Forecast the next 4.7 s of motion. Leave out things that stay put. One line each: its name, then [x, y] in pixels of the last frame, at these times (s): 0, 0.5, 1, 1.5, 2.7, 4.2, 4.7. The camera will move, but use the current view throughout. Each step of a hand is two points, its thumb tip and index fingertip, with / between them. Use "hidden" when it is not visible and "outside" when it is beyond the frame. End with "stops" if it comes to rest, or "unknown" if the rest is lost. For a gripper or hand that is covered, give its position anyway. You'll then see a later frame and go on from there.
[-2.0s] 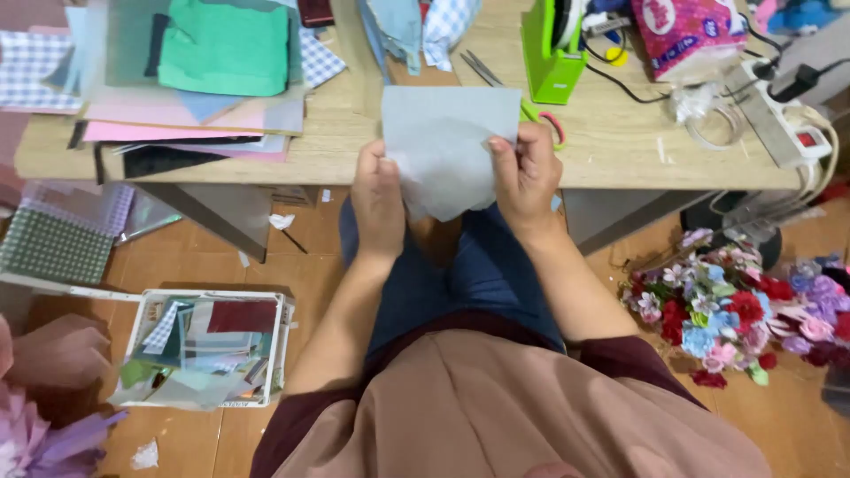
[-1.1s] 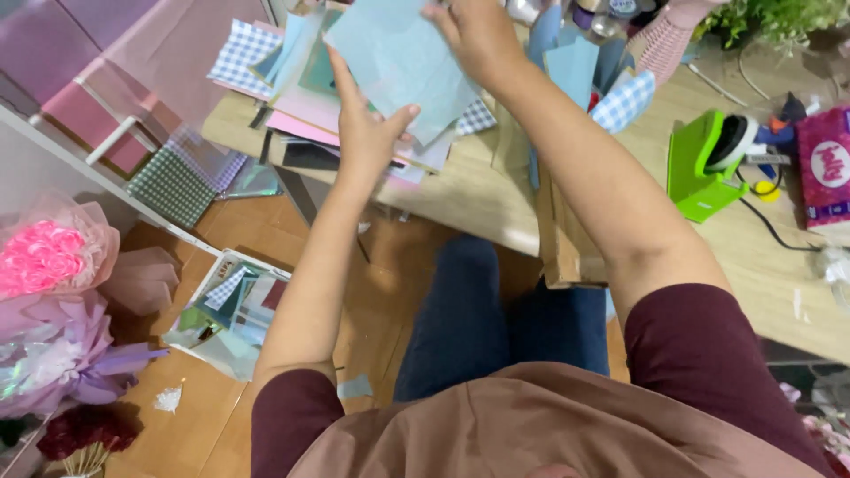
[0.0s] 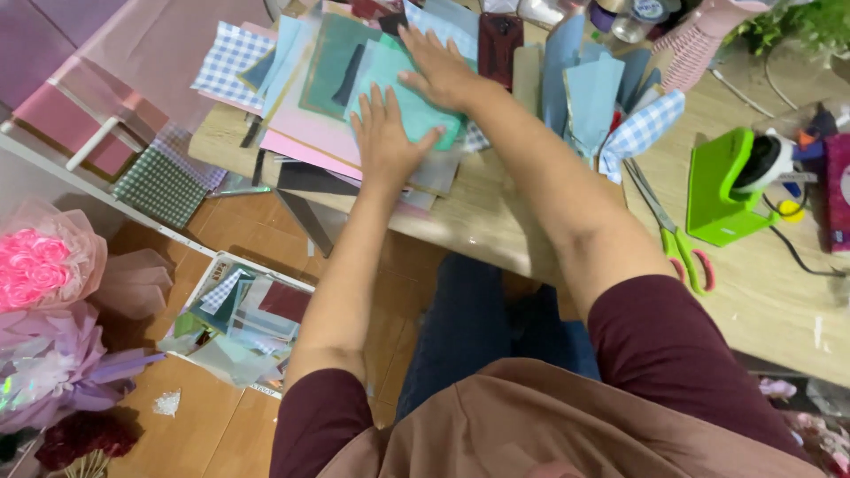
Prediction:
blue paper bouquet on cardboard box: [591, 153] [591, 153] [598, 233] [593, 296] [624, 262] [597, 251] [615, 256]
beige translucent wrapping sheet: [527, 77] [527, 77] [527, 77] [527, 77] [527, 77] [524, 221] [545, 238]
left hand: [438, 127]/[386, 89] [545, 226]/[530, 206] [590, 328]/[571, 289] [588, 388]/[567, 344] [619, 328]/[631, 330] [524, 268]/[520, 271] [564, 273]/[567, 261]
right hand: [401, 77]/[402, 34] [570, 245]/[648, 166] [573, 359]/[666, 309] [616, 342]/[646, 326] [613, 355]/[683, 334] [590, 345]/[645, 317] [619, 344]/[671, 323]

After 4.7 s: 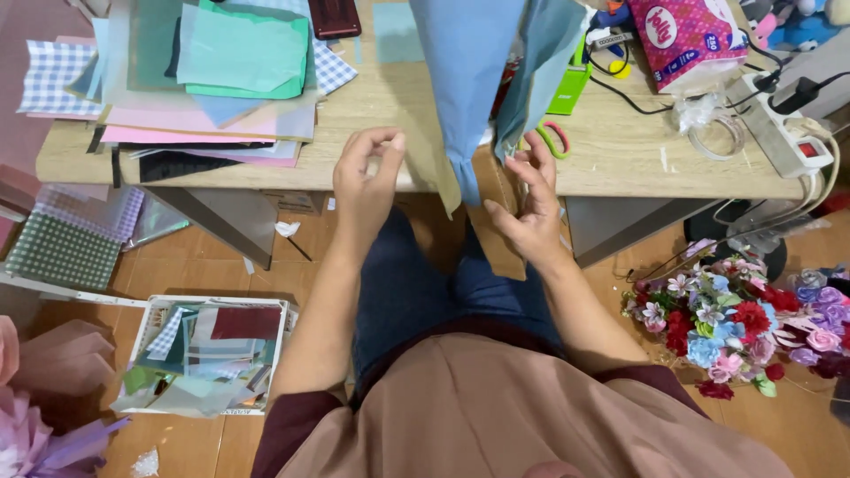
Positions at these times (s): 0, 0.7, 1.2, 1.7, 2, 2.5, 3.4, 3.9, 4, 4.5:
blue paper bouquet on cardboard box: [478, 139] [440, 118] [427, 145] [442, 150] [423, 120] [413, 119] [402, 106] [401, 106] [401, 107] [439, 87]
beige translucent wrapping sheet: [422, 149] [412, 165] [412, 204] [420, 213] [334, 144] [318, 136] [326, 153] stops
left hand: [400, 141]/[401, 132] [397, 146]/[382, 128] [374, 158]/[373, 154] [384, 158]/[365, 133] [342, 143]/[322, 119] [380, 152]/[350, 134] [382, 157]/[356, 141] [383, 170]/[358, 145] [382, 175]/[356, 147] [375, 193]/[353, 161]
right hand: [482, 198]/[505, 157] [473, 158]/[464, 112] [463, 185]/[447, 153] [470, 191]/[456, 162] [456, 168]/[441, 123] [458, 160]/[434, 117] [400, 147]/[392, 140] [405, 142]/[395, 139] [404, 145]/[395, 139] [423, 135]/[409, 136]

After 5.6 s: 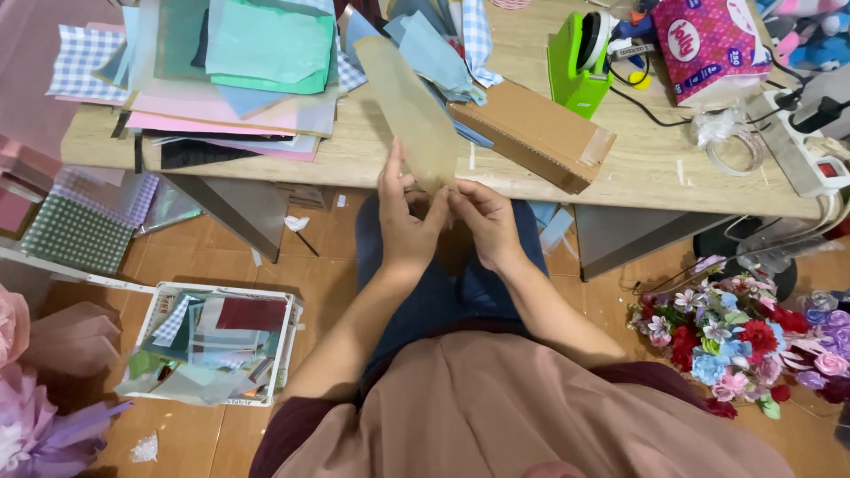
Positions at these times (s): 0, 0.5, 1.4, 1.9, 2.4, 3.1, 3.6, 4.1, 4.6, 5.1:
light blue translucent paper sheet: [266, 44] [266, 44] [266, 44] [266, 44] [266, 44] [266, 44] [266, 44] [266, 4] outside [262, 32]
beige translucent wrapping sheet: [412, 117] [467, 106] [446, 182] [433, 198] [374, 174] [263, 141] [61, 164] [154, 104] [232, 43] hidden
bright green paper sheet: [279, 53] [279, 53] [279, 53] [279, 53] [279, 53] [279, 53] [279, 53] [265, 1] outside [295, 13]
dark green gold-edged sheet: [179, 40] [179, 40] [179, 40] [179, 40] [179, 40] [179, 40] [179, 40] outside outside [204, 2]
left hand: [446, 191]/[392, 143] [452, 186]/[427, 146] [388, 170]/[413, 181] [391, 171]/[391, 184] [432, 193]/[403, 164] [219, 153]/[177, 129] [22, 183]/outside [117, 107]/[65, 92] [198, 42]/[158, 14] [159, 40]/[104, 31]
right hand: [447, 192]/[443, 179] [470, 178]/[462, 175] [486, 161]/[475, 156] [475, 159]/[469, 159] [423, 228]/[431, 203] [347, 144]/[351, 125] [271, 97]/[255, 51] [303, 43]/[277, 11] [310, 20]/outside [267, 76]/[260, 43]

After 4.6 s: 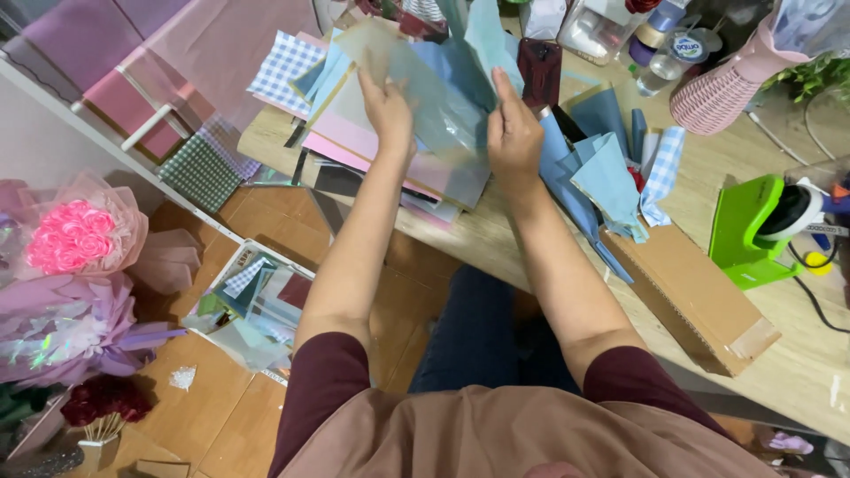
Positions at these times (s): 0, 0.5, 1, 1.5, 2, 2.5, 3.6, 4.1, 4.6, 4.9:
light blue translucent paper sheet: [489, 46] [449, 97] [462, 105] stops
blue paper bouquet on cardboard box: [628, 228] [628, 228] [638, 229] [637, 224] [620, 219] [653, 212] [675, 231] [666, 234] [660, 236] [659, 236]
bright green paper sheet: [481, 53] [488, 89] [494, 109] stops
dark green gold-edged sheet: [458, 46] [420, 70] stops
clear tape strip: hidden hidden hidden hidden hidden hidden [635, 227] [617, 224] [607, 224] [600, 225]
left hand: [386, 85]/[362, 50] [369, 100]/[325, 79] [554, 244]/[549, 212] [625, 245]/[600, 206] [576, 225]/[571, 204] [626, 209]/[630, 201] [620, 219]/[626, 215] [592, 216]/[598, 212] [575, 217]/[583, 213] [563, 218]/[571, 215]
right hand: [503, 107]/[496, 73] [438, 140]/[445, 109] [671, 289]/[735, 234] [657, 331]/[692, 272] [718, 307]/[732, 292] [653, 331]/[690, 265] [656, 269]/[696, 220] [654, 268]/[678, 223] stops

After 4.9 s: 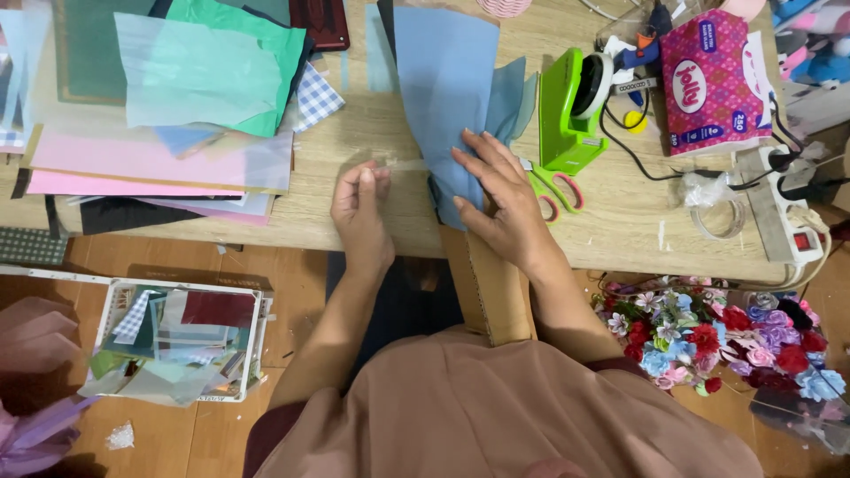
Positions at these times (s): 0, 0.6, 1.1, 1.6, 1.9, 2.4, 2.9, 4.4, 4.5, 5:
blue paper bouquet on cardboard box: [457, 159] [455, 152] [439, 164] [436, 160] [436, 158] [432, 160] [433, 160] [432, 159] [431, 159] [451, 169]
clear tape strip: [404, 165] [385, 165] [397, 178] [374, 186] [364, 179] [389, 176] [390, 180] [371, 186] stops
left hand: [363, 171]/[373, 164] [327, 177]/[336, 166] [347, 181]/[360, 176] [317, 198]/[326, 191] [322, 193]/[327, 179] [403, 189]/[342, 160] [375, 179]/[330, 173] [338, 184]/[298, 187] [338, 186]/[297, 188] [338, 193]/[337, 185]
right hand: [454, 199]/[451, 152] [495, 182]/[495, 143] [421, 215]/[427, 166] [423, 200]/[422, 155] [421, 208]/[424, 156] [411, 208]/[423, 180] [417, 195]/[426, 192] [414, 192]/[424, 193] [413, 191]/[424, 192] [522, 186]/[533, 178]

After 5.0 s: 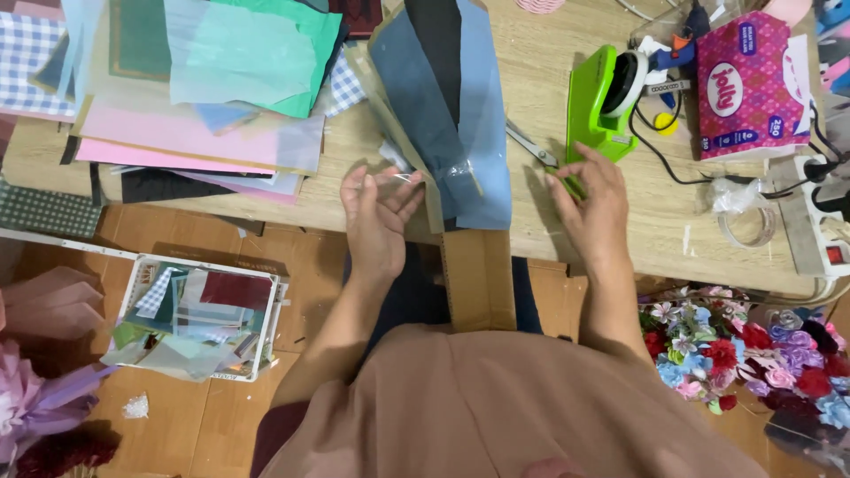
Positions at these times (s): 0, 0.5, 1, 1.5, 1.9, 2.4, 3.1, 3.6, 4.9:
green-handled scissors: [554, 165] [560, 193] [516, 266] [468, 242] [464, 231] [584, 179] [578, 186] stops
clear tape strip: [400, 177] [405, 174] [407, 178] [405, 182] [405, 177] [394, 166] [506, 198] [545, 215] hidden
left hand: [365, 178]/[363, 171] [376, 175]/[382, 169] [381, 178]/[387, 170] [386, 180]/[391, 177] [385, 177]/[393, 179] [375, 177]/[383, 172] [498, 199]/[504, 178] [514, 234]/[540, 207] [505, 264]/[534, 228]
right hand: [546, 183]/[557, 175] [573, 227]/[587, 218] [567, 301]/[533, 317] [503, 266]/[491, 295] [492, 256]/[486, 278] [583, 223]/[595, 232] [512, 222]/[520, 194] [529, 223]/[526, 219] [729, 198]/[756, 181]

